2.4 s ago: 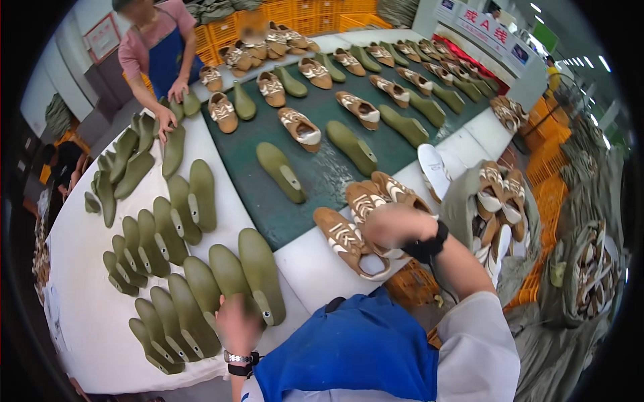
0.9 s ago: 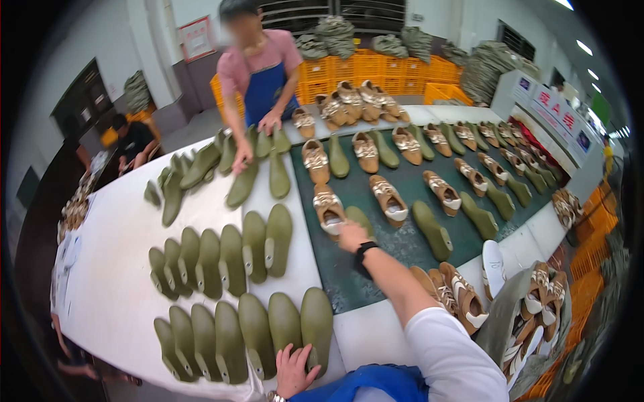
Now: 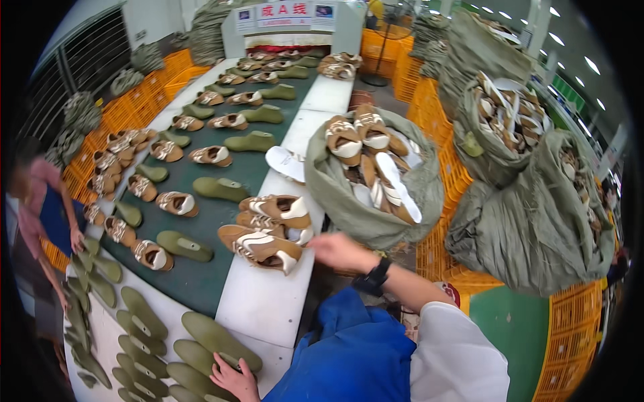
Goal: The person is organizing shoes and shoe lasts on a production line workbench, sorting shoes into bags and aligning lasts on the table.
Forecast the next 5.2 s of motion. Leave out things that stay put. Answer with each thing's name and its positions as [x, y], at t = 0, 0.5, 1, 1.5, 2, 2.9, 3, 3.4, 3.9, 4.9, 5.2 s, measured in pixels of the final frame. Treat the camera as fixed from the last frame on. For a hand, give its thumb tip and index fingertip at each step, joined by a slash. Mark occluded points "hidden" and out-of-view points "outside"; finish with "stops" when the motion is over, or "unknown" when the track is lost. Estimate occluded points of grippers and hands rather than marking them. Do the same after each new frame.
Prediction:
brown sneaker with white stripes: hidden hidden [356, 196] [356, 196] [349, 181] [361, 178] [363, 169] [285, 197] [246, 303] [307, 205] [307, 205]
brown sneaker with white stripes: [392, 187] [392, 187] [361, 178] [371, 181] [369, 187] [374, 150] stops
brown sneaker with white stripes: hidden hidden hidden hidden hidden hidden hidden hidden hidden [354, 159] [283, 192]
left hand: [242, 362]/[214, 356] [293, 327]/[274, 310] [359, 234]/[361, 205] [348, 227]/[336, 216] [317, 181]/[311, 176] [297, 188]/[294, 179] [282, 178]/[280, 168] [289, 240]/[274, 236] [234, 315]/[217, 318] [358, 192]/[338, 179] [284, 218]/[260, 213]
right hand: [318, 251]/[313, 247] [386, 207]/[394, 184] [362, 207]/[363, 184] [376, 195]/[372, 173] [375, 203]/[374, 185] [387, 183]/[375, 176] [382, 184]/[370, 179] [339, 248]/[324, 237] [336, 187]/[332, 192] [390, 215]/[386, 204] [378, 194]/[371, 181]

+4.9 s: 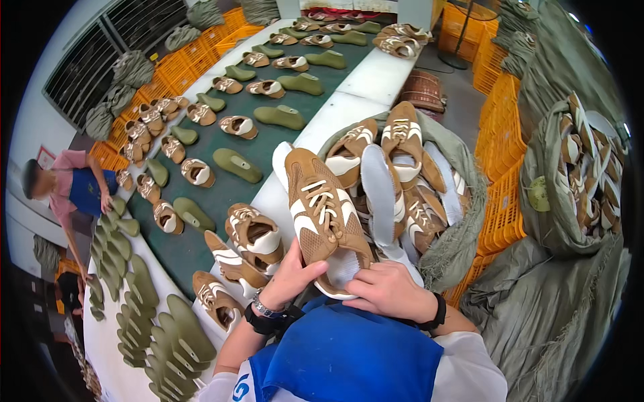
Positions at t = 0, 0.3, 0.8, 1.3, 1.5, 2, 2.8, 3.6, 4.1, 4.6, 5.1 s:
brown sneaker with white stripes: [324, 219] [231, 242] [221, 297] [216, 299] stops
brown sneaker with white stripes: hidden hidden [396, 268] [392, 260] [391, 260] [407, 257] [373, 230] [373, 154] stops
brown sneaker with white stripes: hidden hidden hidden hidden hidden hidden hidden hidden [345, 247] [376, 251] [362, 254]
left hand: [322, 260]/[314, 226] [229, 267]/[216, 248] [214, 295]/[194, 287] [356, 276]/[370, 249] [339, 271]/[343, 266] [360, 244]/[358, 228] [323, 201]/[327, 199] [338, 275]/[337, 264] [334, 271]/[337, 266] [333, 273]/[333, 272] [304, 241]/[325, 242]
right hand: [352, 304]/[352, 289] [353, 269]/[345, 250] [390, 215]/[402, 194] [397, 282]/[405, 254] [395, 290]/[404, 262] [442, 264]/[426, 263] [428, 247]/[409, 235] [383, 245]/[383, 234] [336, 242]/[334, 245] [384, 244]/[381, 244] [402, 294]/[396, 280]

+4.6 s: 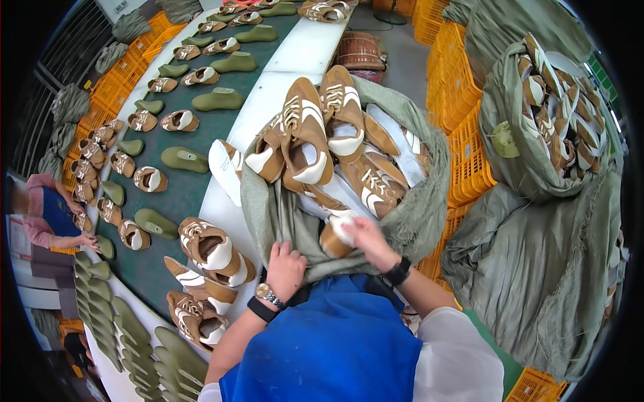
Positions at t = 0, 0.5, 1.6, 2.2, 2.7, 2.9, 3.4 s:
brown sneaker with white stripes: [337, 233] [311, 253] [155, 385] [150, 381] [156, 383] [155, 379] [161, 387]
left hand: [298, 267]/[297, 265] [252, 246]/[276, 240] [155, 386]/[148, 375] [170, 396]/[156, 392] [163, 400]/[157, 394] [161, 399]/[154, 393] [180, 400]/[180, 398]
right hand: [343, 224]/[340, 224] [366, 290]/[356, 274] [207, 401]/[196, 397] [169, 391]/[159, 392] [180, 393]/[168, 393] [184, 394]/[176, 397] [175, 388]/[159, 388]

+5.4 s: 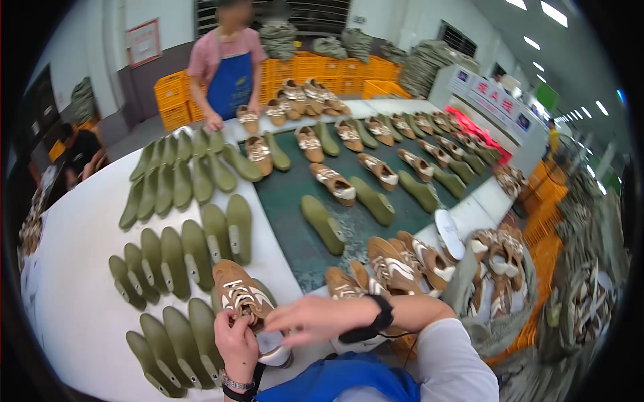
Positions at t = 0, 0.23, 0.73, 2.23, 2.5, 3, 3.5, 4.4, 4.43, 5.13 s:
brown sneaker with white stripes: [247, 307] [266, 303] [303, 228] [300, 192] stops
green shoe last: [229, 306] [229, 306] [229, 306] [285, 309] [299, 307] stops
green shoe last: [207, 337] [207, 337] [207, 337] [254, 321] [274, 310] stops
green shoe last: [186, 346] [186, 346] [186, 346] [186, 346] [206, 325] [238, 330] [247, 321] stops
green shoe last: [164, 350] [164, 350] [164, 350] [164, 350] [175, 341] [209, 339] [223, 334] stops
green shoe last: [150, 362] [150, 362] [150, 362] [150, 362] [150, 362] [150, 362] [161, 355] [193, 350] stops
green shoe last: hidden hidden [151, 361] [151, 361] [151, 361] [151, 361] [143, 355] [170, 351] [169, 350] [166, 357]
left hand: [247, 328]/[250, 319] [259, 324]/[263, 314] [272, 340]/[268, 324] [279, 341]/[251, 324] [227, 345]/[204, 333] [226, 356]/[199, 341] [169, 361]/[154, 361] [203, 359]/[192, 364] stops
right hand: [291, 325]/[278, 314] [296, 359]/[288, 341] [312, 241]/[310, 229] [270, 334]/[267, 310] [285, 324]/[287, 306] [282, 322]/[284, 307] [290, 320]/[290, 309] stops

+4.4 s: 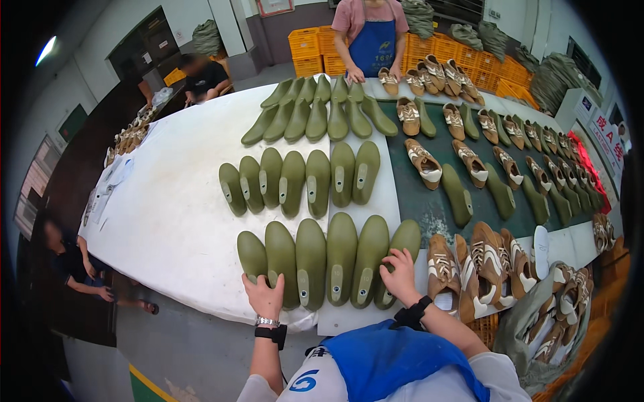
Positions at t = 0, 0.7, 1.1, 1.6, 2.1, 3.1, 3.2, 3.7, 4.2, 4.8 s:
brown sneaker with white stripes: hidden hidden hidden [543, 336] [543, 336] [543, 336] [543, 336] [526, 341] [542, 329] [590, 293]
brown sneaker with white stripes: [443, 272] [443, 272] [443, 272] [443, 272] [430, 274] [415, 266] [413, 267] [419, 268] [418, 267] [424, 269]
brown sneaker with white stripes: [540, 251] [540, 251] [540, 251] [540, 251] [540, 251] [533, 249] [532, 264] [532, 270] stops
green shoe last: [401, 258] [396, 259] [407, 256] [423, 256] stops
green shoe last: [281, 260] [278, 261] [287, 261] [330, 264] [330, 264] hidden hidden hidden hidden hidden
green shoe last: [253, 257] [248, 261] [262, 259] [300, 281] hidden hidden hidden hidden hidden hidden
left hand: [280, 278]/[265, 279] [281, 277]/[265, 279] [276, 271]/[258, 273] [399, 292]/[402, 275] [423, 311]/[418, 303] [402, 299]/[404, 297] [402, 302]/[402, 294] [408, 303]/[407, 295] [407, 302]/[408, 294] [413, 305]/[414, 297]
right hand: [383, 268]/[385, 262] [384, 267]/[386, 262] [378, 264]/[383, 252] [495, 283]/[494, 278] [481, 293]/[480, 283] [524, 271]/[527, 256] [526, 286]/[530, 270] [497, 353]/[509, 356] [519, 355]/[526, 352] [588, 303]/[587, 303]

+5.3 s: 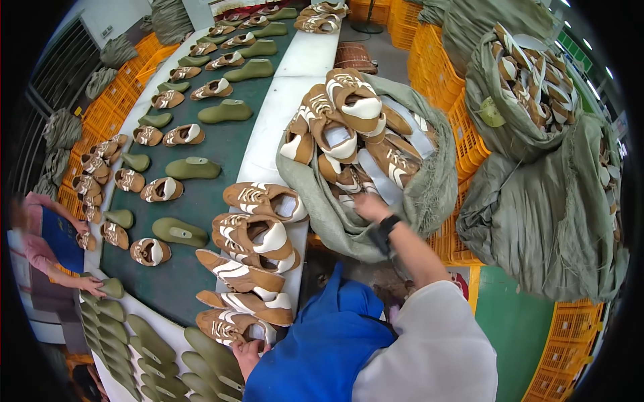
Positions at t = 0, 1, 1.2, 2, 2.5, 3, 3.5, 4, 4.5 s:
brown sneaker with white stripes: [235, 328] [219, 328] stops
brown sneaker with white stripes: [352, 191] [380, 194] [340, 267] [234, 264] [396, 47] [387, 100] stops
brown sneaker with white stripes: hidden hidden hidden hidden hidden [354, 192] [349, 187] [378, 191] [287, 283]
left hand: [267, 347]/[259, 342] [256, 338]/[239, 324] [283, 330]/[258, 304] [236, 304]/[249, 284] [270, 314]/[268, 295] [259, 319]/[257, 303] [270, 319]/[266, 302] [276, 311]/[271, 292] [219, 294]/[225, 285]
right hand: [358, 208]/[359, 208] [419, 190]/[418, 189] [399, 227]/[392, 222] [294, 333]/[274, 309] [392, 68]/[410, 71] [404, 110]/[409, 97] [341, 194]/[349, 177] [387, 211]/[383, 200] [367, 275]/[337, 243]

